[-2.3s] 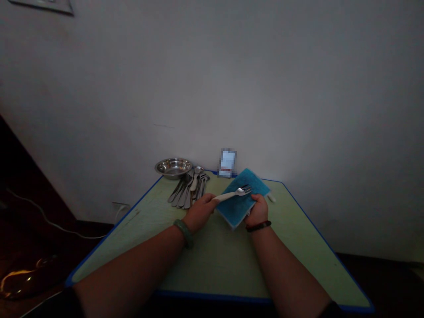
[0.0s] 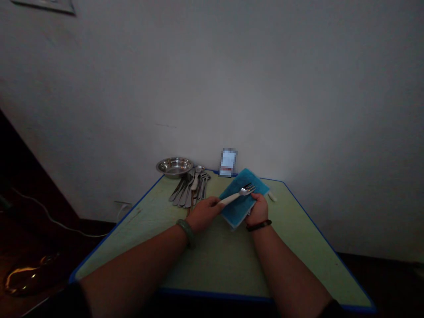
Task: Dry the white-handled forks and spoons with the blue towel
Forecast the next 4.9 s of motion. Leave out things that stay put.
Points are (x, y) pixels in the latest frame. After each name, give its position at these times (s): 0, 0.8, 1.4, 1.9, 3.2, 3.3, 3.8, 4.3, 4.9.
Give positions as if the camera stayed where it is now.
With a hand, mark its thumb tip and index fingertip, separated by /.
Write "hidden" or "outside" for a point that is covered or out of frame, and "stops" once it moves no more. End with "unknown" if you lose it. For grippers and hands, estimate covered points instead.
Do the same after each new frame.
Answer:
blue towel: (241, 199) (235, 204) (233, 205) (233, 204) (232, 204) (232, 204) (232, 203) (231, 203) (225, 215)
left hand: (224, 203)/(222, 209) (223, 199)/(224, 199) (228, 205)/(226, 200) (227, 205)/(228, 199) (226, 203)/(226, 200) (225, 203)/(227, 200) (228, 206)/(228, 201) (227, 207)/(230, 199) (225, 201)/(224, 194)
right hand: (249, 194)/(244, 187) (240, 197)/(234, 192) (238, 197)/(228, 193) (237, 197)/(230, 193) (234, 195)/(230, 194) (234, 195)/(230, 194) (236, 193)/(233, 194) (235, 192)/(230, 193) (228, 198)/(224, 193)

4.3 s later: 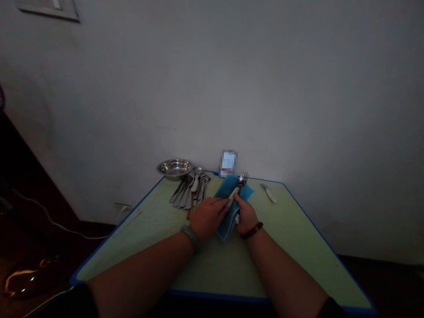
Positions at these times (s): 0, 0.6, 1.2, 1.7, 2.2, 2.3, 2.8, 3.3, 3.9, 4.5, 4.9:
white-handled fork: (236, 191) (228, 194) (221, 194) (214, 189) (210, 188) (214, 191) (227, 196) (229, 198) (231, 199) stops
blue towel: (231, 205) (225, 216) (222, 219) (221, 221) (226, 213) (227, 211) (229, 210) (231, 208) (235, 205) stops
left hand: (227, 208)/(230, 201) (225, 202)/(224, 196) (221, 199)/(218, 195) (214, 192)/(212, 189) (212, 190)/(211, 188) (217, 195)/(216, 193) (223, 204)/(220, 200) (226, 206)/(224, 201) (225, 210)/(228, 201) (226, 207)/(228, 201) unknown
right hand: (234, 194)/(230, 195) (228, 200)/(224, 194) (226, 203)/(221, 199) (224, 208)/(219, 201) (232, 200)/(227, 196) (233, 198)/(228, 194) (234, 198)/(229, 198) (237, 192)/(231, 192) (241, 192)/(239, 193) stops

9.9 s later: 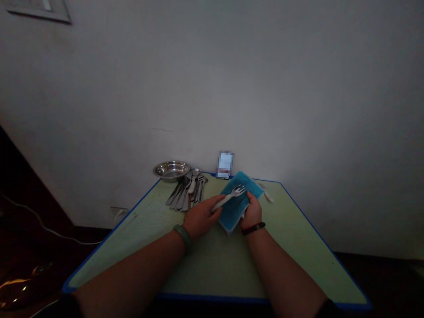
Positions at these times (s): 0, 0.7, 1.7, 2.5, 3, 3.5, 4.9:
left hand: (221, 210)/(224, 196) (220, 206)/(217, 205) (220, 205)/(217, 212) (217, 203)/(213, 213) (220, 203)/(217, 214) (219, 203)/(217, 214) (219, 206)/(223, 195)

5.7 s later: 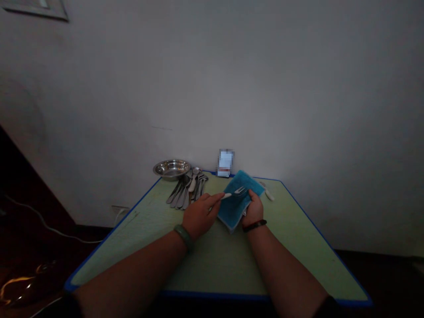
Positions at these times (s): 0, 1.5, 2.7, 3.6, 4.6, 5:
left hand: (220, 203)/(224, 194) (221, 208)/(228, 195) (221, 212)/(228, 196) (224, 216)/(230, 200) stops

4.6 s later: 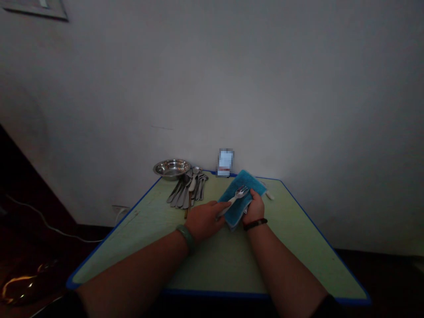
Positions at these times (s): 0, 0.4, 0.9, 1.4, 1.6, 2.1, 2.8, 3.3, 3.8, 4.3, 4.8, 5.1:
white-handled fork: (233, 200) (233, 198) (232, 197) (232, 198) (232, 199) (232, 201) (232, 200) (232, 194) (229, 189) (231, 191) stops
blue towel: (240, 198) (238, 199) (236, 201) (237, 201) (238, 200) (239, 200) (239, 199) (236, 201) (231, 204) (234, 203) stops
left hand: (224, 218)/(229, 202) (225, 217)/(230, 202) (225, 216)/(229, 200) (226, 218)/(230, 202) (226, 219)/(230, 203) (227, 222)/(229, 206) (226, 220)/(228, 205) (225, 214)/(229, 198) (223, 209)/(227, 194) stops
right hand: (248, 189)/(243, 186) (245, 189)/(240, 188) (243, 190)/(235, 188) (244, 190)/(238, 188) (245, 190)/(239, 188) (247, 190)/(242, 188) (247, 190)/(242, 187) (242, 190)/(234, 188) (236, 192)/(228, 190) (239, 191)/(232, 190) (245, 190)/(236, 187) (243, 190)/(234, 188)

